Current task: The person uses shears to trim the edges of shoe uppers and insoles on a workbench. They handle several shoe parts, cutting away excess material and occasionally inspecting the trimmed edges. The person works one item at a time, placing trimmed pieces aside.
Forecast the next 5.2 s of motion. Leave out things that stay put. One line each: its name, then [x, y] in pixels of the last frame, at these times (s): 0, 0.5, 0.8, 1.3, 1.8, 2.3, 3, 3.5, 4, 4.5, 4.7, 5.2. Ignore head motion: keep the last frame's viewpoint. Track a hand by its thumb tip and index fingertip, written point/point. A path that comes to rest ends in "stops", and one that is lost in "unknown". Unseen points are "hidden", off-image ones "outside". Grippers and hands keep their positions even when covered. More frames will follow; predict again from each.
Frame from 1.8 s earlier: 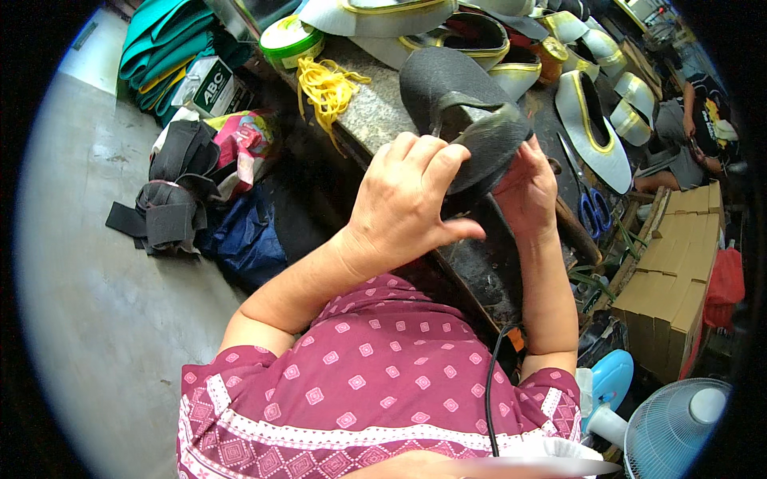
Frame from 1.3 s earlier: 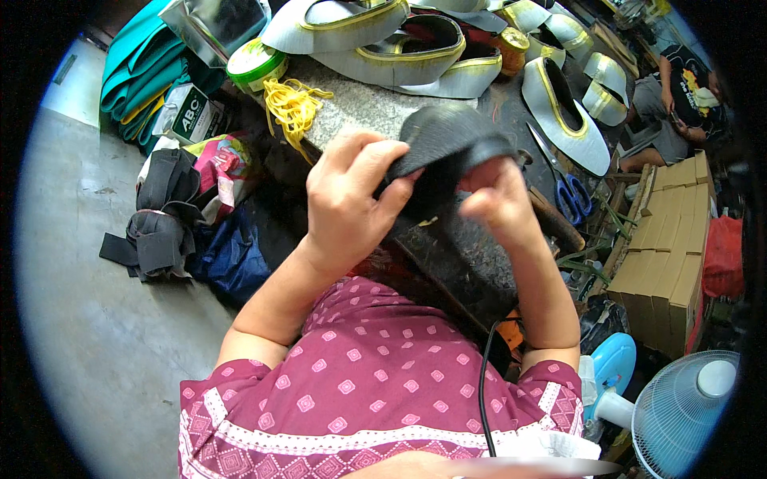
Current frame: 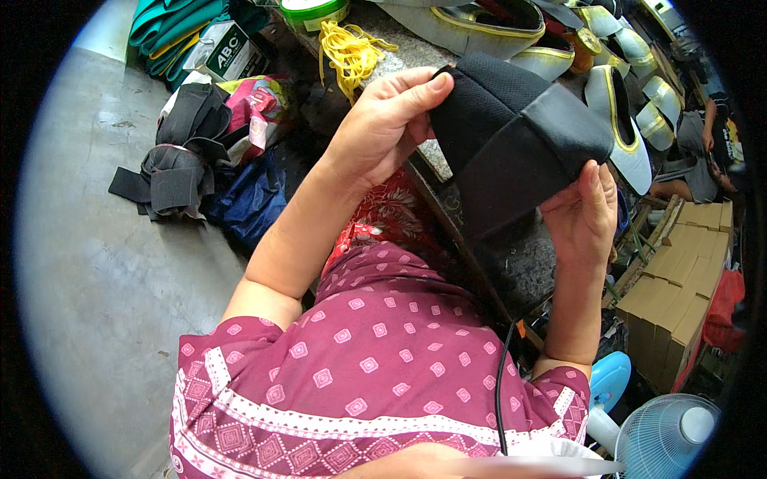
black shoe upper: [515, 138] [516, 253] [509, 247] [495, 257] [503, 198] [571, 42] [514, 71] [519, 73] [523, 70] [502, 70] stops
grey shoe upper with yellow edge: [473, 29] [473, 29] [473, 29] [469, 6] [509, 26] stops
left hand: [440, 77]/[465, 84] [522, 279]/[522, 242] [502, 260]/[506, 219] [498, 260]/[488, 230] [523, 119]/[517, 128] [481, 54]/[476, 49] [489, 103]/[480, 82] [504, 94]/[495, 83] [459, 89]/[467, 81] [472, 95]/[467, 84] [472, 89]/[473, 75] [478, 90]/[476, 75]
right hand: [600, 171]/[577, 142] [608, 222]/[581, 214] [509, 90]/[497, 44] [499, 33]/outside [575, 72]/[515, 77] [571, 88]/[566, 76] [517, 123]/[511, 109] [491, 141]/[484, 126] [509, 126]/[509, 121] [516, 140]/[506, 123] [514, 136]/[502, 119] [542, 138]/[527, 117]

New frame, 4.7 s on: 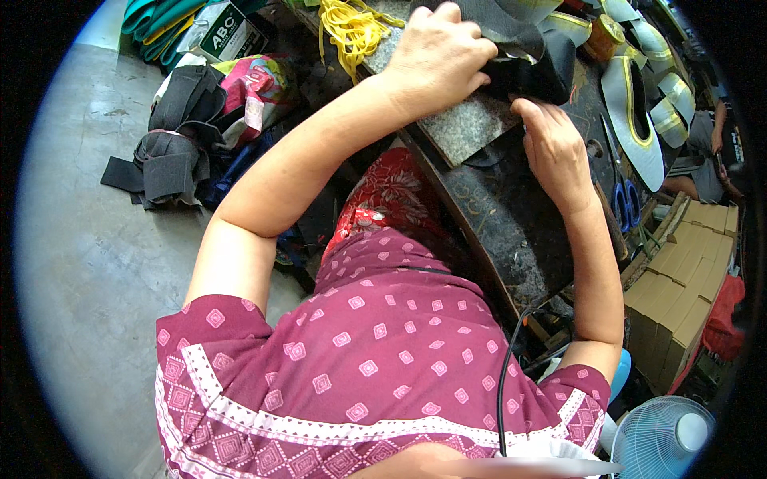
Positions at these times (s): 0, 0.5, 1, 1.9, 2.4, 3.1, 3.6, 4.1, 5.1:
black shoe upper: [521, 54] [522, 54] [526, 49] [515, 51] [527, 69] [502, 121] [509, 117] [506, 106] [535, 85]
left hand: [486, 69]/[486, 55] [491, 71]/[489, 56] [479, 83]/[487, 58] [472, 56]/[480, 36] [506, 84]/[482, 84] [475, 52]/[488, 25] [483, 56]/[501, 30] [489, 30]/[508, 21] [518, 127]/[533, 109]
right hand: [529, 122]/[517, 104] [557, 126]/[544, 103] [527, 119]/[519, 102] [491, 99]/[488, 79] [586, 94]/[599, 74] [552, 205]/[562, 131] [529, 93]/[562, 21] [515, 157]/[503, 116] [521, 161]/[532, 138]

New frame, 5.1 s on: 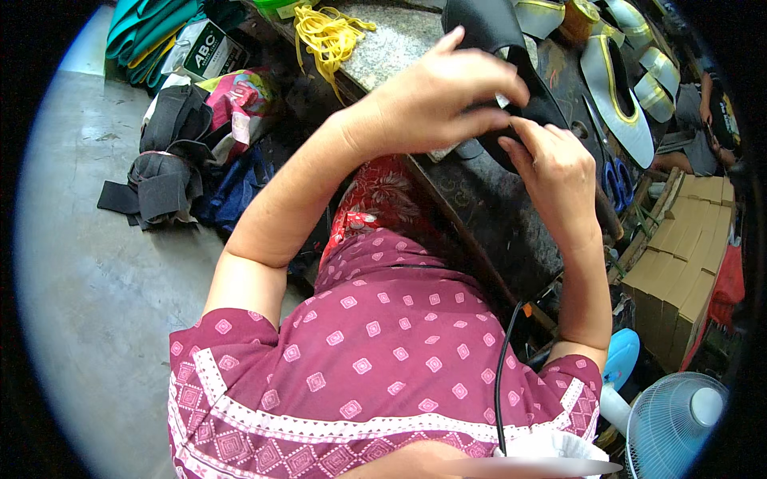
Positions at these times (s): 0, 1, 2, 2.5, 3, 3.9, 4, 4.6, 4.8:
black shoe upper: [509, 72] [480, 88] [496, 100] [511, 36] [470, 41] [504, 76] [504, 81] [497, 103] [486, 111]
left hand: [496, 116]/[509, 96] [485, 150]/[479, 133] [478, 144]/[482, 124] [464, 36]/[465, 32] [446, 93]/[454, 62] [480, 103]/[471, 91] [481, 104]/[472, 91] [482, 108]/[480, 94] [489, 109]/[490, 90]
right hand: [504, 150]/[513, 125] [494, 157]/[506, 136] [515, 153]/[522, 143] [528, 86]/[519, 75] [504, 100]/[504, 97] [512, 113]/[512, 90] [508, 112]/[512, 97] [512, 116]/[514, 103] [528, 101]/[523, 78]

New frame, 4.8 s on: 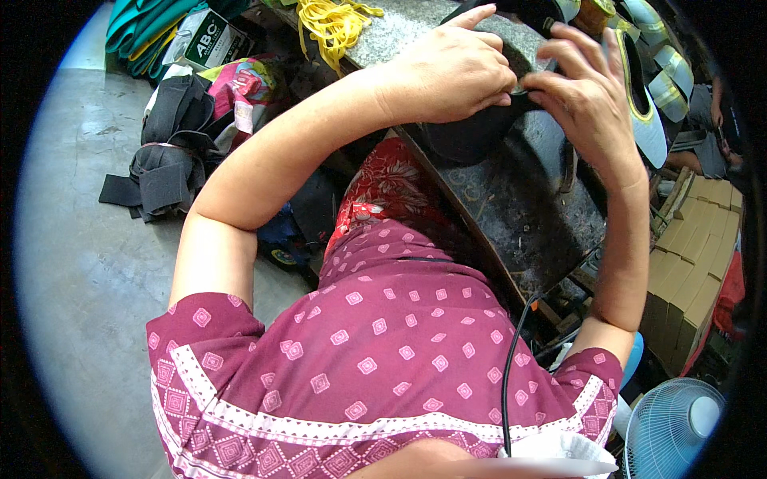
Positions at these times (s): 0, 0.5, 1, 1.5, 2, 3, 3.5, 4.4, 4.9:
black shoe upper: [497, 102] [533, 120] [529, 118] [556, 73] [535, 94] [510, 49] [497, 36] [513, 44] [523, 49]
left hand: [500, 99]/[502, 80] [522, 133]/[509, 108] [521, 133]/[498, 109] [536, 104]/[511, 87] [513, 119]/[499, 96] [502, 52]/[496, 36] [527, 132]/[530, 69] [494, 98]/[491, 65] [479, 89]/[495, 64]
right hand: [541, 92]/[536, 68] [571, 92]/[556, 84] [544, 105]/[546, 81] [614, 108]/[583, 62] [574, 94]/[583, 66] [531, 90]/[518, 74] [532, 93]/[518, 78] [521, 98]/[505, 81] [525, 91]/[510, 73]

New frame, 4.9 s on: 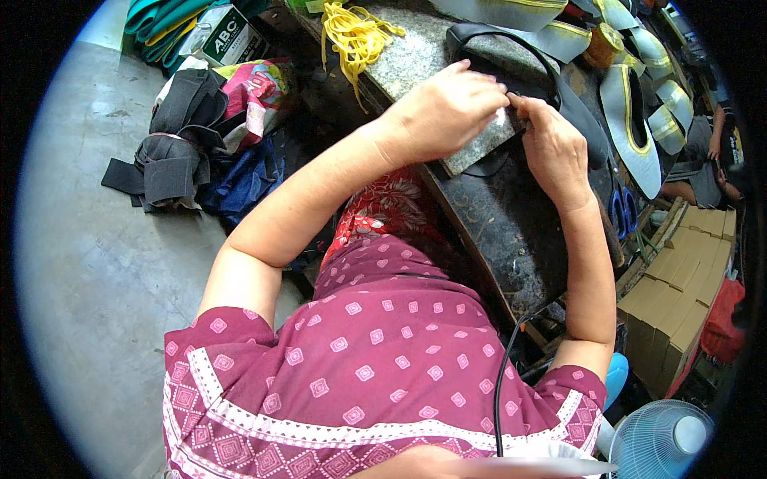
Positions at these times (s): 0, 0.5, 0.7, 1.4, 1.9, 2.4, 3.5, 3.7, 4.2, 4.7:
black shoe upper: [533, 81] [529, 86] [532, 79] [540, 79] [537, 68] [530, 72] [532, 80] [532, 81] [524, 92] [535, 97]
left hand: [489, 117]/[505, 94] [485, 96]/[497, 67] [471, 50]/[477, 12] [463, 106]/[476, 104] [451, 95]/[461, 95] [453, 101]/[467, 96] [486, 131]/[501, 101] [480, 121]/[482, 96] [479, 122]/[472, 95] [516, 159]/[503, 137]
right hand: [530, 121]/[519, 103] [520, 126]/[507, 104] [521, 117]/[512, 95] [538, 125]/[532, 100] [503, 85]/[503, 55] [487, 79]/[496, 60] [533, 120]/[530, 101] [530, 120]/[523, 102] [524, 124]/[526, 110] [550, 136]/[561, 112]

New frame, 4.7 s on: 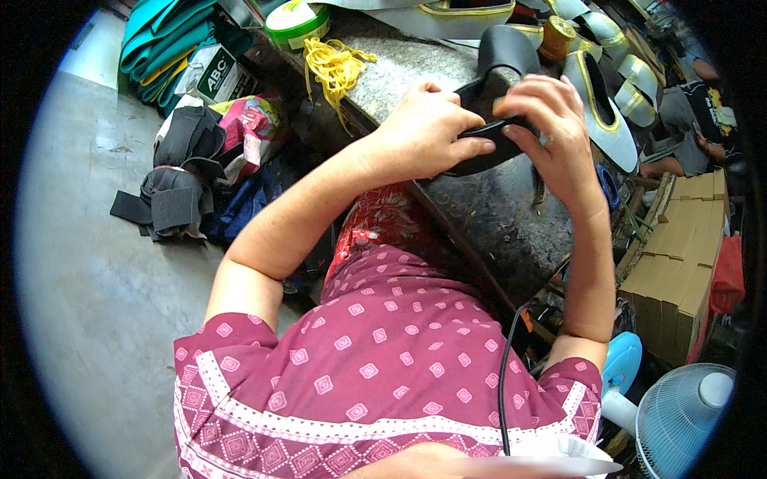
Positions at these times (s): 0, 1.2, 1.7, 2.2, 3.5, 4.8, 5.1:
black shoe upper: [494, 96] [502, 110] [468, 92] [471, 84] [476, 94] [488, 101] [484, 101]
wooden-handled hammer: [542, 186] [542, 186] [558, 183] [568, 182] [520, 104] [545, 92] [538, 111]
left hand: [486, 153]/[472, 136] [468, 80]/[469, 67] [420, 111]/[430, 100] [462, 127]/[477, 113] [479, 142]/[472, 98] [455, 125]/[453, 129] [442, 122]/[443, 127]
right hand: [513, 128]/[518, 104] [555, 95]/[556, 83] [513, 101]/[501, 94] [574, 199]/[584, 177] [529, 125]/[532, 101] [545, 124]/[549, 97] [546, 135]/[547, 109]

